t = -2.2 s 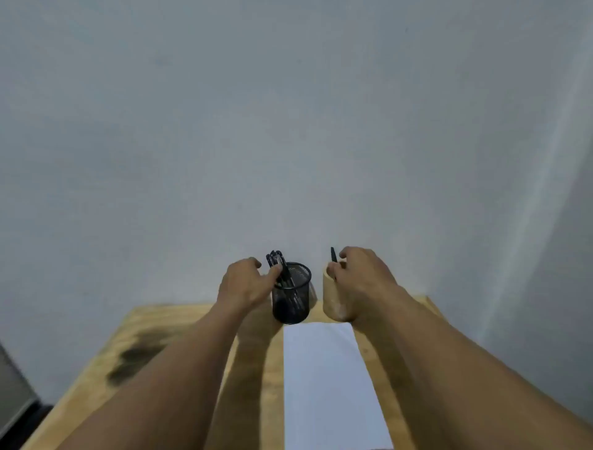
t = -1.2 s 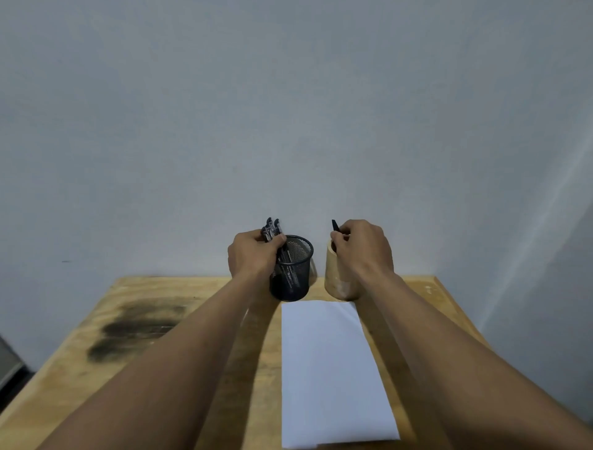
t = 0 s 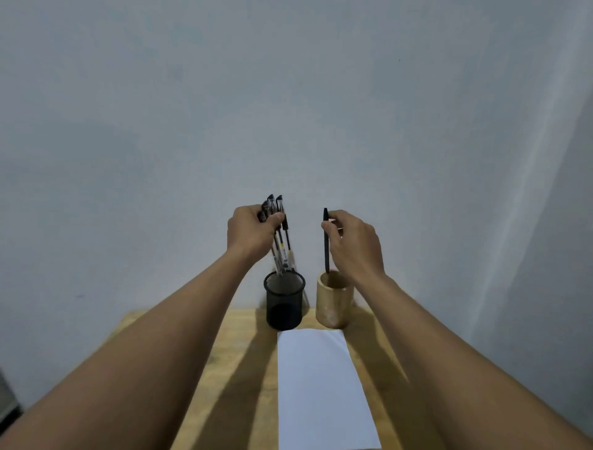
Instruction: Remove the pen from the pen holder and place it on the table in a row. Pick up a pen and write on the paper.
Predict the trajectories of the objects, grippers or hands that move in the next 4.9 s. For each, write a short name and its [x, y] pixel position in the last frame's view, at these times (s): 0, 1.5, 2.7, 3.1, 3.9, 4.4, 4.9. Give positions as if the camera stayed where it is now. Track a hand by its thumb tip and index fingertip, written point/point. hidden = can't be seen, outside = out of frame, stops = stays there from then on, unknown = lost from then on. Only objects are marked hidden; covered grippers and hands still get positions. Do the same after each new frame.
black pen: [326, 242] [200, 411] [218, 406] [225, 373] [299, 310] [327, 310] [333, 331]
bunch of clear gel pens: [278, 235] [158, 421] [142, 446] [165, 421] stops
black pen cap: hidden hidden hidden hidden [267, 320] [278, 320] [272, 336]
left hand: [280, 213]/[272, 230] [195, 368]/[185, 347] [215, 361]/[220, 350] [215, 360]/[229, 351] [265, 326]/[266, 320] [270, 321]/[274, 318] [265, 335]/[266, 337]
right hand: [328, 219]/[325, 215] [208, 380]/[215, 373] [215, 384]/[226, 378] [233, 375]/[241, 379] [285, 304]/[283, 343] [313, 307]/[309, 313] [311, 327]/[304, 332]

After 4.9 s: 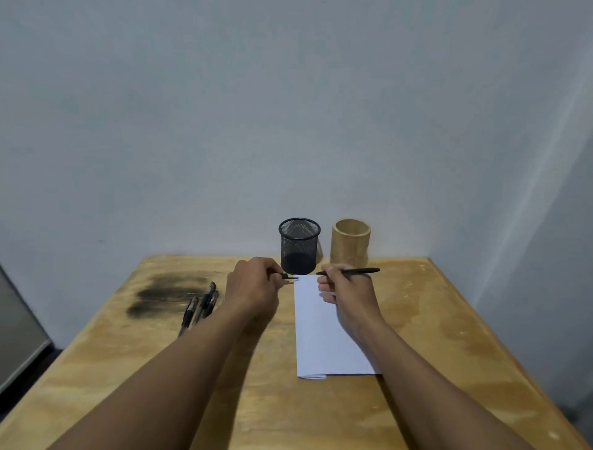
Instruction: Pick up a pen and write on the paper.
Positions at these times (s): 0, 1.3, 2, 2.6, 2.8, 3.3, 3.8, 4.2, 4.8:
black pen: [349, 272] [345, 267] [340, 277] [340, 279] [342, 278] [346, 277] [352, 272] [352, 267] [353, 257]
left hand: [280, 276]/[282, 278] [307, 318]/[302, 295] [308, 318]/[303, 292] [309, 318]/[304, 289] [307, 319]/[304, 290] [308, 318]/[304, 289] [309, 318]/[304, 290] [292, 295]/[290, 278] [292, 273]/[295, 270]
right hand: [327, 268]/[320, 272] [322, 274]/[319, 280] [319, 284]/[321, 290] [320, 288]/[323, 293] [321, 285]/[322, 293] [327, 287]/[328, 293] [329, 279]/[330, 286] [335, 267]/[333, 273] [333, 259]/[332, 260]

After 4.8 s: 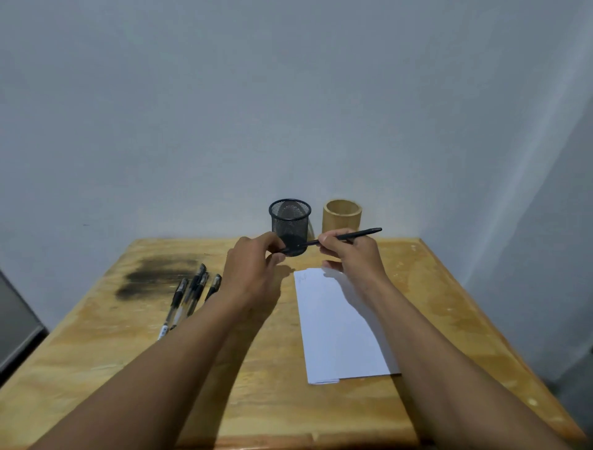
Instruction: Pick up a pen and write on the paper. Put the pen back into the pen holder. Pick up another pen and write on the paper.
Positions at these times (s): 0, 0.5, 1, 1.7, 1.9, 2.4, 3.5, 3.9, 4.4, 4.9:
black pen: [343, 237] [343, 233] [327, 231] [368, 175] [370, 176] [356, 188] [332, 204] stops
clear gel pen with black grip: [213, 289] [213, 289] [213, 289] [213, 289] [213, 289] [213, 289] [204, 308] [200, 314] [218, 294] [327, 243]
black pen cap: [284, 250] [307, 240] hidden hidden hidden hidden hidden hidden hidden hidden
left hand: [282, 254]/[284, 250] [301, 244]/[303, 240] [288, 238]/[291, 235] [345, 234]/[327, 216] [345, 236]/[330, 217] [348, 237]/[340, 213] [241, 275]/[228, 262] [202, 324]/[194, 314] [214, 284]/[207, 270] [289, 260]/[294, 265]
right hand: [322, 238]/[321, 240] [321, 235]/[322, 232] [335, 227]/[341, 220] [370, 185]/[370, 182] [373, 171]/[375, 166] [358, 190]/[357, 183] [262, 259]/[259, 243] [220, 301]/[201, 290] [235, 287]/[229, 286] [311, 245]/[311, 242]

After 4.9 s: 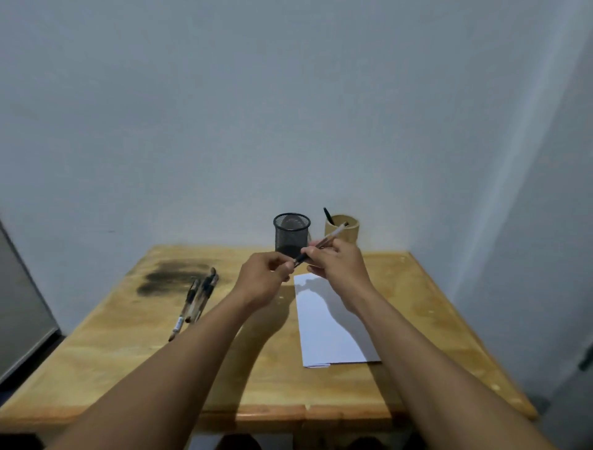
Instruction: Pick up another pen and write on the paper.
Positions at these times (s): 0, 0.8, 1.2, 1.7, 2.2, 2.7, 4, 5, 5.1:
clear gel pen with black grip: [321, 245] [331, 253] [333, 254] [328, 254] [330, 249] [333, 258] [333, 267] [328, 273] [328, 275]
clear pen cap with black clip: hidden [300, 257] [302, 258] [295, 259] [295, 254] [281, 267] [289, 273] stops
left hand: [290, 262]/[294, 267] [292, 252]/[298, 263] [294, 253]/[297, 264] [289, 254]/[294, 265] [291, 249]/[295, 259] [274, 264]/[282, 264] [300, 299]/[295, 286] stops
right hand: [309, 250]/[309, 248] [315, 252]/[315, 254] [317, 252]/[316, 254] [311, 252]/[311, 254] [309, 248]/[309, 248] [312, 259]/[310, 266] [312, 274]/[313, 280] [308, 277]/[311, 281] [308, 281]/[312, 284]

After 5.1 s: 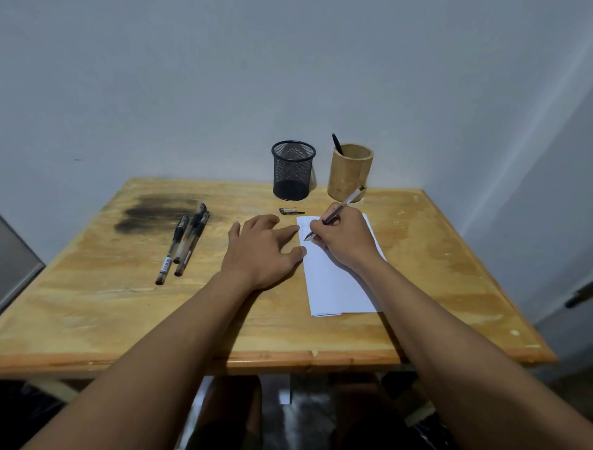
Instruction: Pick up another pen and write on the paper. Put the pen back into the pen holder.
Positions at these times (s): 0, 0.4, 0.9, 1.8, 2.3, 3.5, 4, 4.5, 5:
clear gel pen with black grip: [335, 213] [338, 211] [340, 210] [343, 209] [354, 194] [352, 180] [351, 179] [323, 175] [323, 116]
clear pen cap with black clip: [291, 212] [291, 212] [291, 212] [291, 212] [291, 212] [313, 186] [315, 181] [309, 165] hidden
left hand: [304, 243]/[297, 223] [303, 242]/[297, 222] [303, 242]/[298, 221] [304, 242]/[297, 221] [279, 209]/[281, 202] [306, 186]/[312, 190] [304, 180]/[313, 182] [297, 159]/[303, 160] [301, 181]/[274, 155]
right hand: [313, 219]/[318, 223] [317, 217]/[321, 224] [319, 217]/[322, 222] [321, 217]/[325, 223] [335, 192]/[332, 200] [332, 182]/[335, 180] [332, 178]/[333, 176] [326, 178]/[327, 175] [319, 109]/[323, 108]

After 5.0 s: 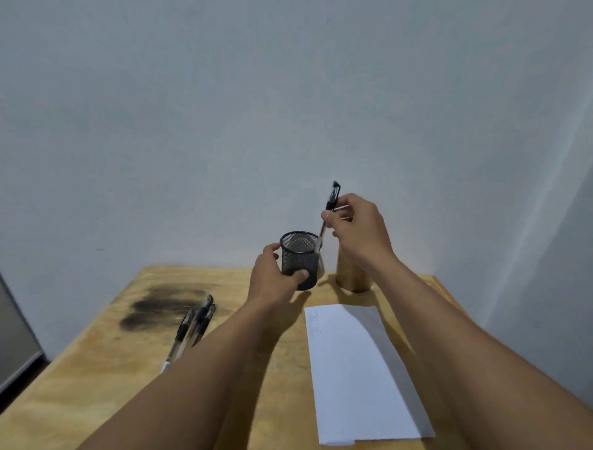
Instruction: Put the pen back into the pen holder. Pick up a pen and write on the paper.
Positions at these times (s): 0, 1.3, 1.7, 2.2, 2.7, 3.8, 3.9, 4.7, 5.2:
clear gel pen with black grip: [327, 216] [293, 252] stops
clear gel pen with black grip: [202, 328] hidden [195, 337] [209, 353] [285, 270] [354, 284] [355, 285] [360, 310] [355, 305]
clear pen cap with black clip: hidden hidden hidden hidden hidden [316, 288] [316, 289] [304, 301] [300, 306]
left hand: [308, 274]/[281, 247] [204, 330]/[196, 316] [192, 369]/[183, 355] [191, 364]/[189, 354] [262, 267]/[254, 244] [311, 285]/[317, 298] [310, 283]/[315, 296] [298, 293]/[299, 299] [307, 337]/[301, 322]
right hand: [323, 211]/[327, 210] [220, 301]/[218, 296] [208, 332]/[194, 326] [227, 333]/[225, 340] [289, 294]/[289, 294] [336, 280]/[334, 283] [337, 280]/[335, 283] [342, 301]/[338, 311] [332, 312]/[328, 322]

